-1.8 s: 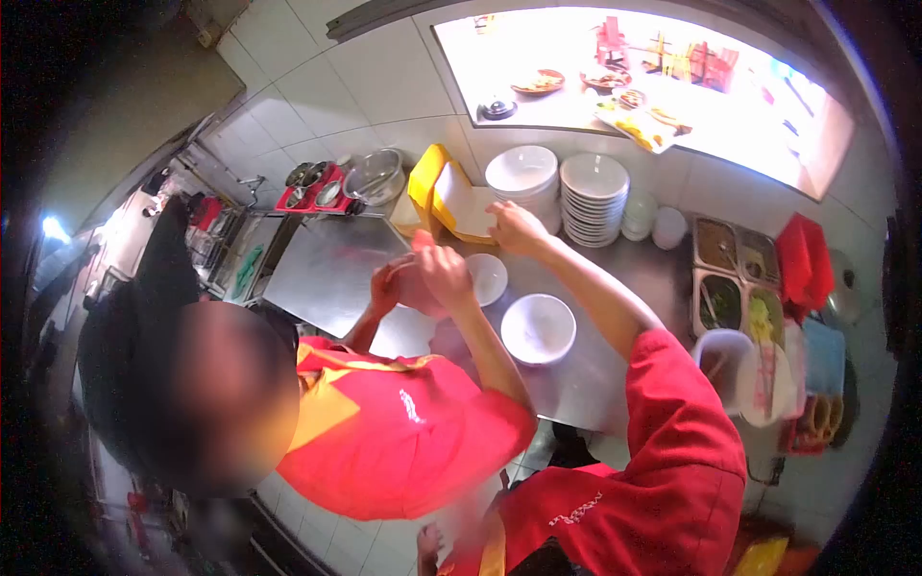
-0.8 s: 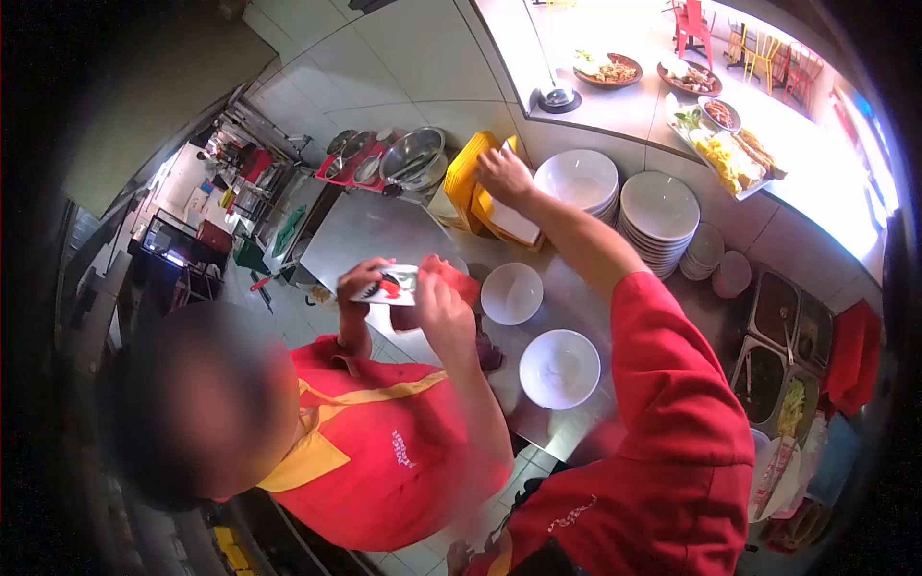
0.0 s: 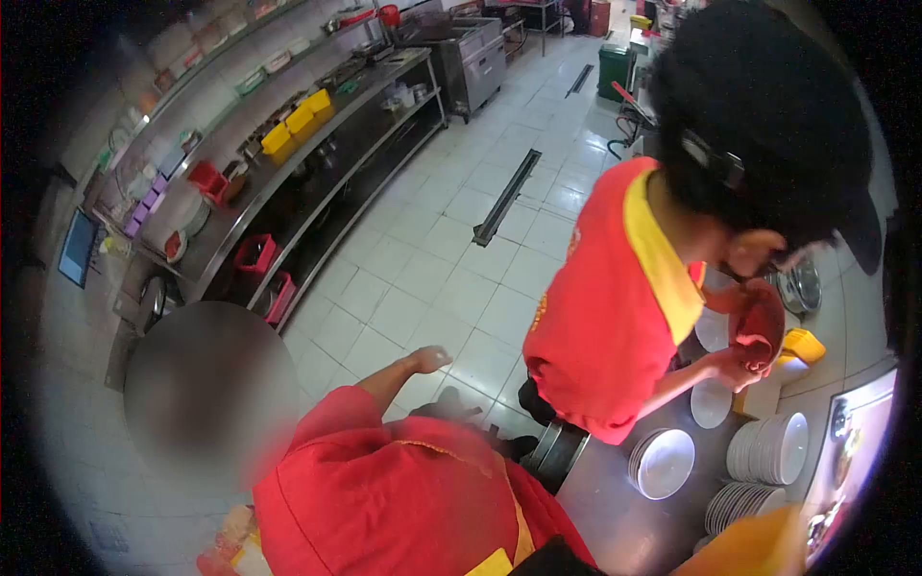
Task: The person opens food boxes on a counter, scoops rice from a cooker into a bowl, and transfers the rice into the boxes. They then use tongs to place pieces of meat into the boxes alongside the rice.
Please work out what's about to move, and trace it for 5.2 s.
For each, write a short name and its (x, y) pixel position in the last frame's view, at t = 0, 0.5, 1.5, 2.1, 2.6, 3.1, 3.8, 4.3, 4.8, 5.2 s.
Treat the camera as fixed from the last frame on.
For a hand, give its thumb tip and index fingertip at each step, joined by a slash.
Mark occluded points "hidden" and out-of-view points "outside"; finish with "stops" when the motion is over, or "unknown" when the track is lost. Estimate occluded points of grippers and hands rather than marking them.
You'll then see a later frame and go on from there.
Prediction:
yellow and white food box: (756, 547) (454, 383) (312, 179) (268, 170) (255, 163) (258, 170) stops
left hand: (453, 358)/(445, 356) (377, 278)/(397, 272) (291, 162)/(284, 160) (249, 168)/(247, 167) (254, 140)/(251, 150) (268, 128)/(269, 130) (266, 143)/(255, 147) (297, 125)/(297, 129) (288, 109)/(289, 114) (289, 119)/(287, 124)

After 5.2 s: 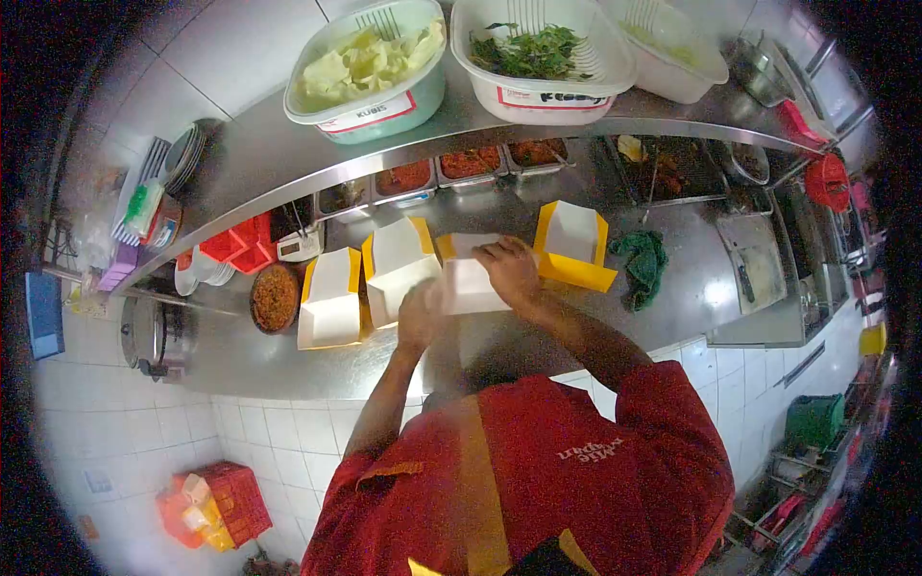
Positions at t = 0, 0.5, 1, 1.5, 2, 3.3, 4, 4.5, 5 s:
yellow and white food box: (480, 272) (493, 257) (523, 257) (533, 264) (481, 268) (452, 272) (429, 267) stops
yellow and white food box: (573, 245) (578, 250) (589, 275) (609, 302) (562, 255) (543, 246) stops
left hand: (439, 289)/(430, 284) (479, 289)/(466, 276) (566, 277)/(559, 276) (553, 309)/(546, 282) (497, 323)/(492, 306) (339, 384)/(328, 371) (229, 467)/(230, 463) (115, 381)/(112, 375) (71, 300)/(66, 295)
right hand: (486, 260)/(478, 248) (568, 291)/(567, 281) (580, 324)/(581, 297) (631, 264)/(632, 249) (557, 249)/(550, 233) (428, 320)/(423, 303) (213, 420)/(209, 411) (117, 351)/(111, 339) (64, 300)/(66, 292)

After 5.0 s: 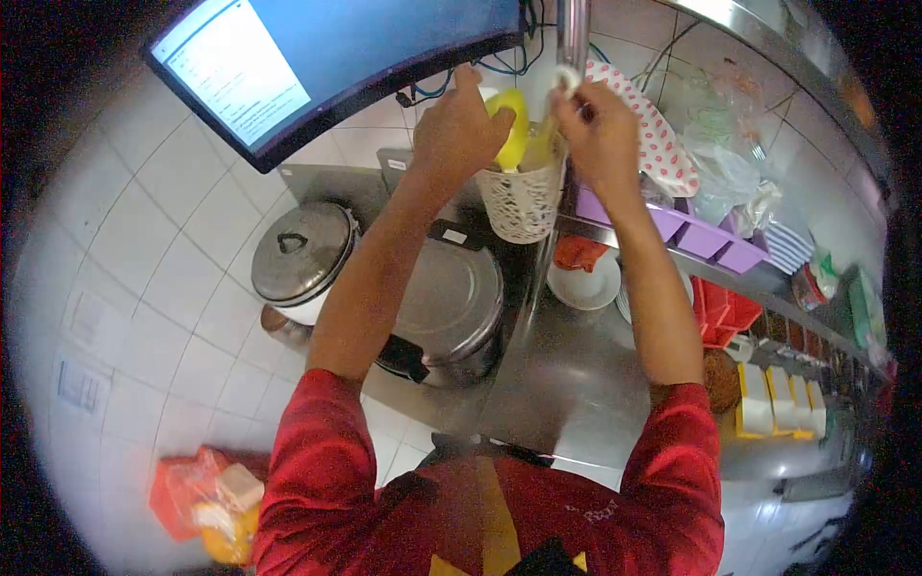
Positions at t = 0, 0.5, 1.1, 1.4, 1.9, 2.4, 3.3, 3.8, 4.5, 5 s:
small yellow bowl: (509, 127) (391, 346) (350, 271) (377, 142) (429, 117) (457, 116) (282, 374) (281, 366) (395, 297) (410, 279)
white rice paddle: (565, 86) (565, 313) (596, 390) (603, 397) (585, 367) (562, 398) (462, 304) (465, 324) (420, 272) (435, 265)
rice cooker lid: (439, 295) (439, 295) (417, 256) (439, 196) (436, 173) (455, 174) (468, 172) stops
left hand: (505, 115)/(471, 85) (385, 348)/(388, 340) (347, 270)/(356, 262) (367, 137)/(384, 144) (428, 98)/(437, 95) (445, 93)/(446, 83) (269, 368)/(283, 360) (256, 362)/(279, 353) (381, 279)/(392, 280) (388, 273)/(406, 266)
right hand: (555, 95)/(569, 98) (597, 281)/(600, 277) (594, 341)/(595, 354) (609, 349)/(607, 357) (622, 369)/(625, 368) (578, 409)/(578, 411) (468, 300)/(471, 294) (458, 327)/(458, 327) (426, 274)/(435, 274) (448, 273)/(456, 274)

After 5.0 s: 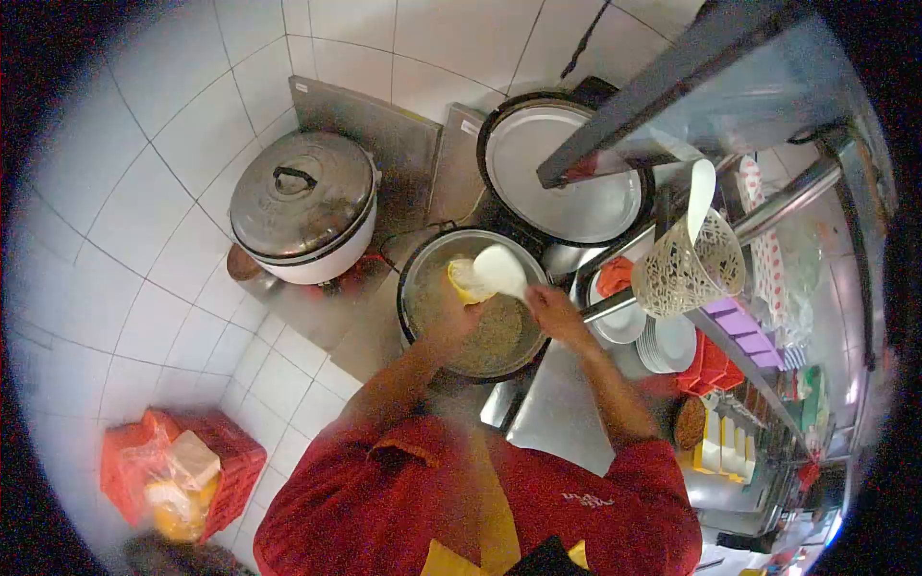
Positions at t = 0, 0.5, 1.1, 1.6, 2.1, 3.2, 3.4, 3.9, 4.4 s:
small yellow bowl: (468, 281) (442, 260) (417, 277) (474, 293) (481, 290) (463, 288) (468, 292) (469, 292) (463, 297)
white rice paddle: (506, 275) (499, 290) (466, 313) (510, 295) (503, 296) (467, 287) (476, 282) (489, 280) (468, 295)
portion of white rice: (465, 274) (445, 256) (420, 273) (482, 280) (483, 282) (469, 291) (466, 293) (471, 288) (462, 291)
left hand: (447, 270)/(464, 262) (414, 235)/(442, 239) (387, 252)/(417, 255) (445, 274)/(474, 274) (491, 290)/(493, 275) (463, 280)/(475, 273) (470, 289)/(474, 278) (454, 274)/(474, 271) (464, 280)/(480, 277)
right hand: (525, 292)/(526, 291) (493, 284)/(495, 278) (458, 315)/(454, 310) (520, 302)/(519, 285) (530, 306)/(528, 316) (488, 308)/(497, 306) (499, 302)/(504, 298) (513, 289)/(520, 302) (490, 315)/(499, 325)

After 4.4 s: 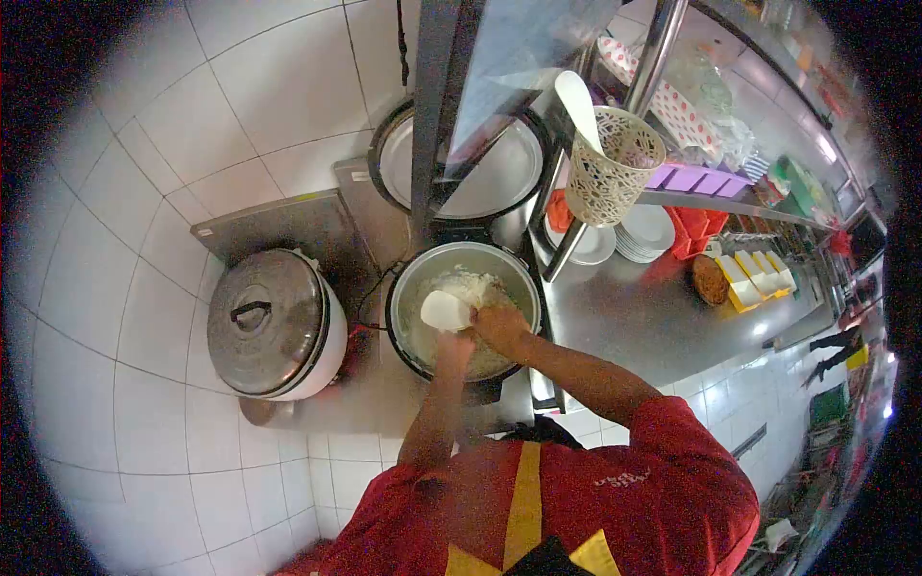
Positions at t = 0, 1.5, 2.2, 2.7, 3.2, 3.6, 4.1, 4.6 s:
yellow and white food box: (738, 284) (738, 284) (738, 284) (743, 283) (750, 278) (750, 279) (751, 280) (759, 285)
small yellow bowl: (448, 317) (750, 306) (750, 301) (779, 291) (760, 295) (759, 300) (760, 299) (755, 290)
white rice paddle: (451, 312) (772, 386) (794, 368) (750, 313) (752, 310) (749, 311) (746, 312) (759, 315)
portion of white rice: (444, 312) (734, 305) hidden hidden hidden hidden hidden (729, 311)
left hand: (439, 303)/(451, 291) (744, 293)/(752, 293) (751, 305)/(750, 298) (780, 295)/(776, 287) (762, 303)/(760, 294) (761, 307)/(759, 299) (762, 303)/(758, 295) (741, 280)/(744, 280)
right hand: (479, 316)/(493, 319) (778, 394)/(763, 409) (799, 372)/(789, 384) (749, 320)/(751, 320) (753, 315)/(751, 316) (750, 317)/(748, 317) (748, 317)/(745, 319) (764, 326)/(764, 323)

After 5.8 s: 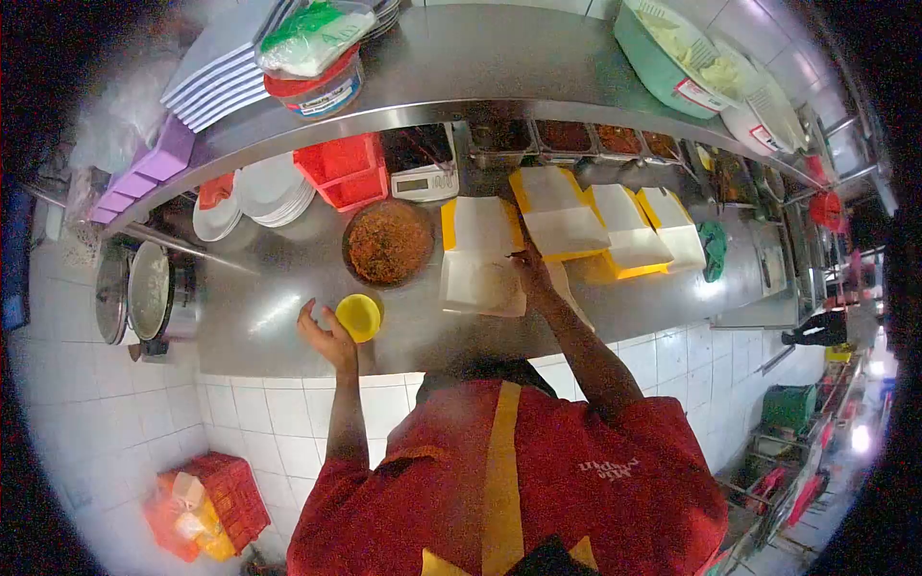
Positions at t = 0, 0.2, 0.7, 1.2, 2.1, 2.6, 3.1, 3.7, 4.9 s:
small yellow bowl: (357, 317) (357, 317) (357, 317) (357, 317) (357, 317) (357, 317) (357, 317) (357, 317) (512, 287)
left hand: (321, 303)/(311, 301) (362, 284)/(353, 277) (454, 254)/(443, 246) (449, 263)/(438, 259) (362, 296)/(390, 291) (416, 263)/(460, 264) (446, 271)/(488, 276) (341, 311)/(317, 299) (511, 300)/(510, 267)
right hand: (512, 261)/(513, 248) (515, 259)/(517, 243) (513, 263)/(514, 257) (513, 263)/(512, 255) (528, 295)/(531, 278) (449, 320)/(445, 296) (474, 334)/(476, 323) (529, 349)/(535, 339) (524, 290)/(518, 297)

